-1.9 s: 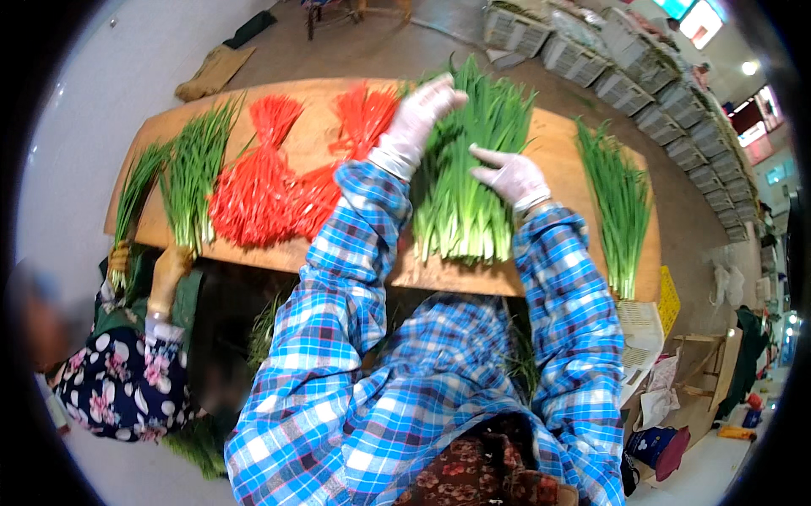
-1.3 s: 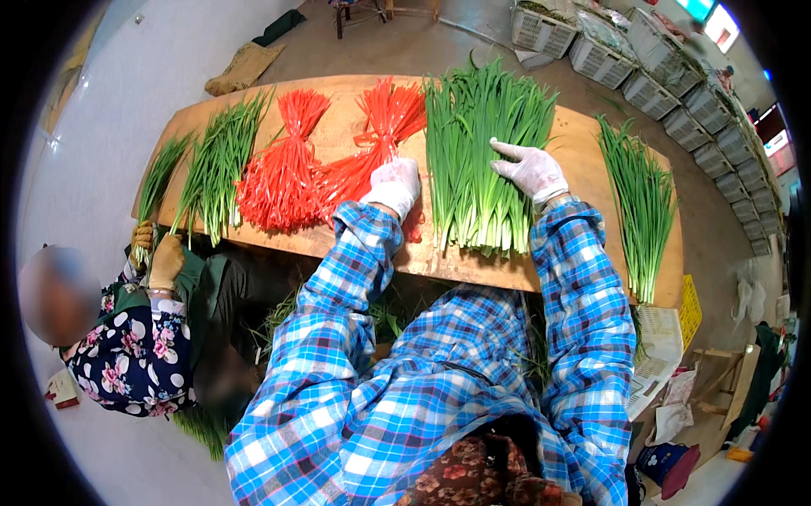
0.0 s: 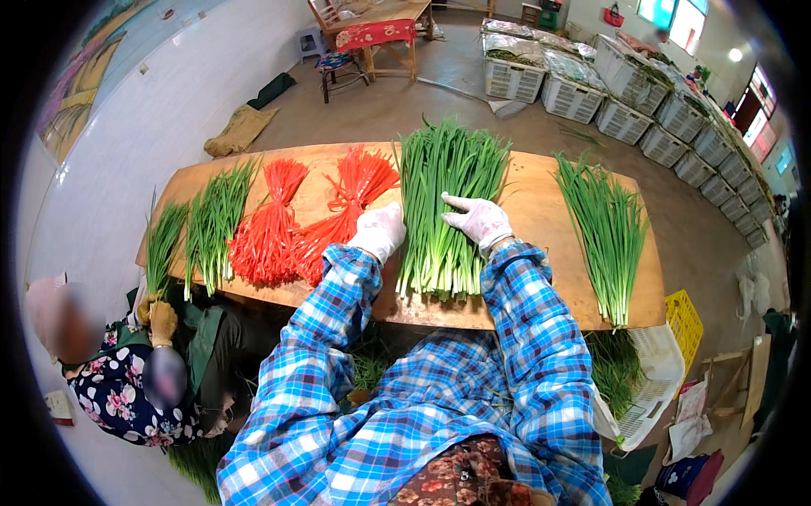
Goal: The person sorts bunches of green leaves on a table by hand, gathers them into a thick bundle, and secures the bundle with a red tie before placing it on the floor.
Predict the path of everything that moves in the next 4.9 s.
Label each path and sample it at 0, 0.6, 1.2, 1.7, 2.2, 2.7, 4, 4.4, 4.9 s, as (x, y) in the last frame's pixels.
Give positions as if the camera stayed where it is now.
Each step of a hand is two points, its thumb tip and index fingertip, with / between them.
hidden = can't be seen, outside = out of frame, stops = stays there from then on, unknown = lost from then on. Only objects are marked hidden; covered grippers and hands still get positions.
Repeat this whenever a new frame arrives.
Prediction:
thick bundle of green chives: (449, 209) (449, 207) (472, 210) (476, 213) (478, 210) (507, 200) (517, 218) stops
red plastic tie: hidden hidden hidden hidden (467, 221) hidden (485, 252) (485, 244) (486, 243)
left hand: (396, 220)/(394, 219) (421, 208)/(419, 208) (466, 220)/(464, 221) (455, 206)/(463, 216) (454, 226)/(450, 224) (479, 243)/(472, 201) (489, 273)/(478, 218) (474, 257)/(474, 212) (480, 257)/(465, 224)
right hand: (443, 217)/(445, 197) (447, 216)/(452, 192) (470, 230)/(472, 229) (464, 228)/(463, 222) (481, 219)/(482, 219) (489, 239)/(485, 240) (488, 268)/(485, 268) stops

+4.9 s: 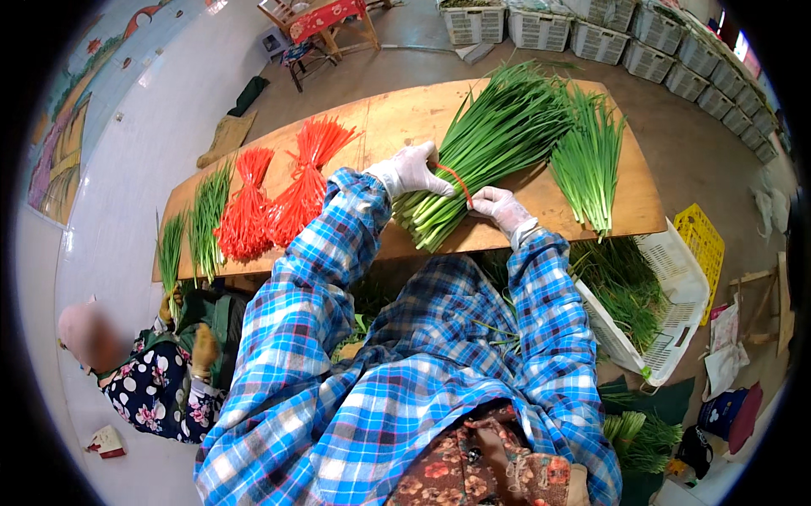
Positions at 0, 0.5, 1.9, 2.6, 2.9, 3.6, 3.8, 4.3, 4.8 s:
thick bundle of green chives: (484, 149) (481, 155) (440, 74) (536, 119) (535, 125) (520, 83) (522, 74) (469, 72) (433, 157)
red plastic tie: (457, 178) (459, 180) hidden hidden (437, 183) (463, 192) (472, 195) (490, 203) (487, 183)
left hand: (450, 193)/(432, 163) (436, 188)/(434, 156) (434, 195)/(399, 131) (457, 214)/(429, 147) (449, 216)/(428, 155) (456, 202)/(447, 146) (454, 207)/(433, 144) (468, 194)/(458, 151) (463, 191)/(487, 191)
right hand: (471, 202)/(468, 201) (477, 205)/(473, 207) (470, 121)/(464, 123) (487, 165)/(482, 156) (490, 173)/(486, 165) (484, 169)/(484, 162) (481, 174)/(480, 166) (496, 161)/(494, 152) (502, 173)/(504, 174)

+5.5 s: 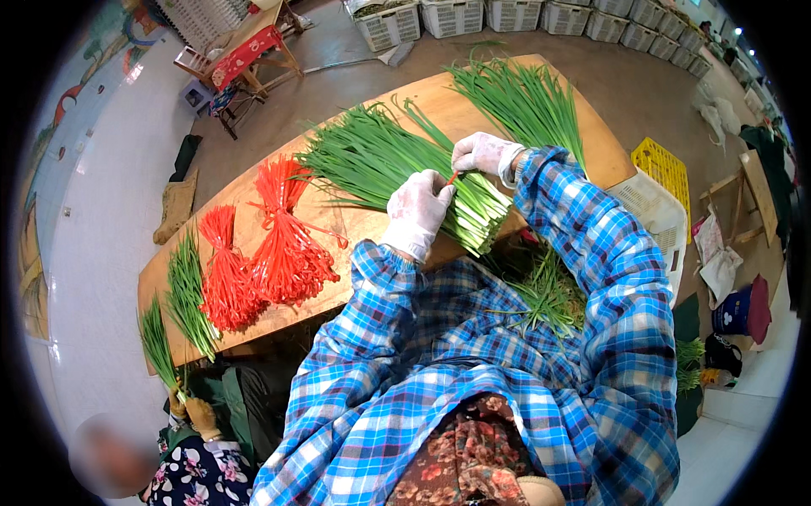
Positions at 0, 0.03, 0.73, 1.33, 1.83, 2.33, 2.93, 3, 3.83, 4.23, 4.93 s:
red plastic tie: (452, 178) (453, 176) (447, 165) (462, 162) (456, 163) (451, 170) (446, 171) (448, 171) (451, 166) (451, 164) hidden
left hand: (447, 189)/(438, 186) (448, 187)/(439, 185) (435, 176)/(433, 173) (450, 166)/(452, 158) (451, 166)/(445, 166) (444, 171)/(440, 170) (442, 171)/(437, 171) (442, 172)/(436, 172) (453, 172)/(445, 165) (446, 175)/(442, 173) (456, 174)/(449, 176)
right hand: (457, 169)/(458, 169) (457, 168)/(458, 169) (456, 150)/(457, 151) (454, 167)/(454, 165) (459, 172)/(448, 147) (452, 173)/(450, 133) (449, 176)/(449, 139) (450, 176)/(448, 139) (458, 157)/(456, 146) (462, 154)/(463, 146) (460, 169)/(466, 167)

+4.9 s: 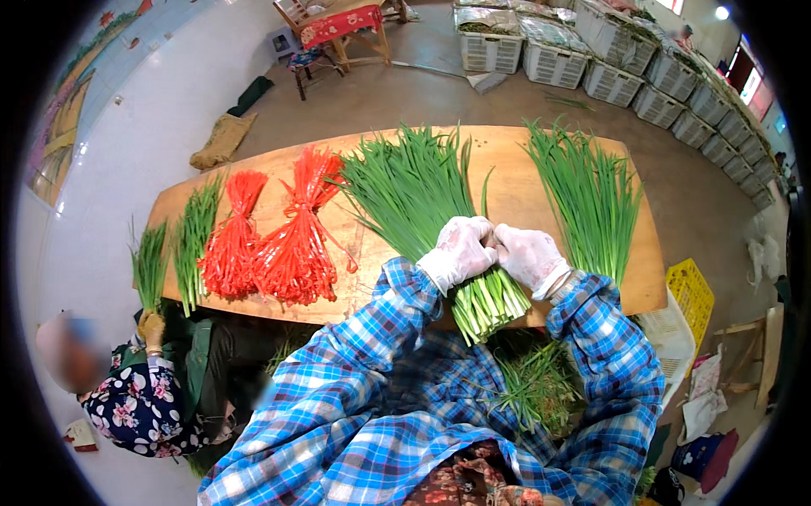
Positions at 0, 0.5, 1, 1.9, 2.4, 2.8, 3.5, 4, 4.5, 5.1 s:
thick bundle of green chives: (428, 221) (437, 218) (425, 194) (440, 191) (443, 198) (445, 201) (444, 215) (443, 214) (440, 219) (443, 243)
red plastic tie: hidden hidden (398, 244) (414, 245) (423, 245) (432, 272) (445, 308) (454, 300) (421, 260) (513, 281)
left hand: (489, 248)/(482, 247) (488, 255)/(482, 247) (406, 253)/(376, 184) (421, 258)/(386, 201) (430, 257)/(399, 195) (436, 268)/(441, 267) (434, 280)/(436, 277) (442, 274)/(445, 270) (394, 236)/(383, 209) (412, 188)/(425, 163)
right hand: (495, 245)/(502, 244) (499, 250)/(496, 257) (421, 261)/(415, 259) (422, 250)/(412, 256) (452, 269)/(442, 271) (458, 282)/(447, 283) (465, 303)/(465, 303) (469, 296)/(461, 290) (468, 278)/(465, 237) (428, 291)/(473, 205)

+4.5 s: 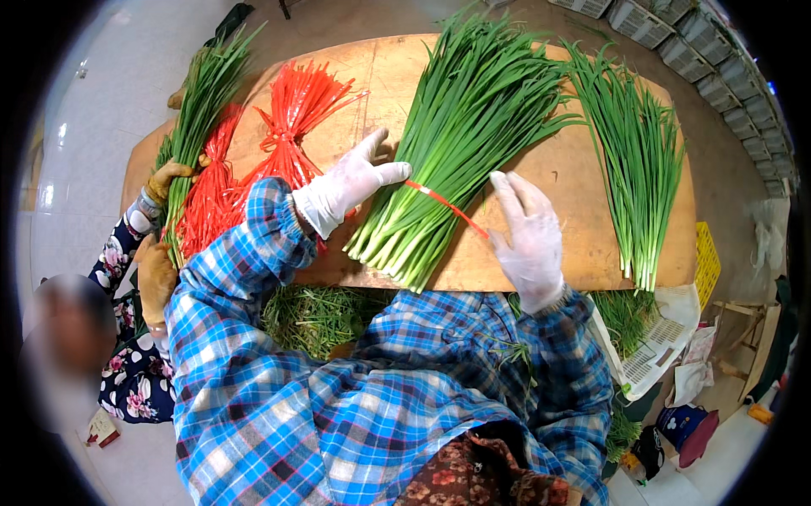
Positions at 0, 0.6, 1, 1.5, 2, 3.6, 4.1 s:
thick bundle of green chives: (459, 145) (494, 196) (579, 328) (558, 363) (575, 390) (570, 467) (570, 467)
red plastic tie: (437, 197) (601, 277) (594, 360) (577, 382) (600, 409) (587, 473) (587, 473)
left hand: (404, 168)/(387, 132) (455, 109)/(463, 72) (591, 346)/(614, 309) (598, 395)/(607, 379) (602, 418)/(607, 409) (533, 427)/(531, 416) (594, 406)/(603, 406)
right hand: (498, 226)/(501, 176) (474, 276)/(550, 147) (593, 366)/(614, 336) (583, 398)/(586, 390) (591, 416)/(592, 417) (563, 443)/(567, 449) (550, 432)/(554, 436)

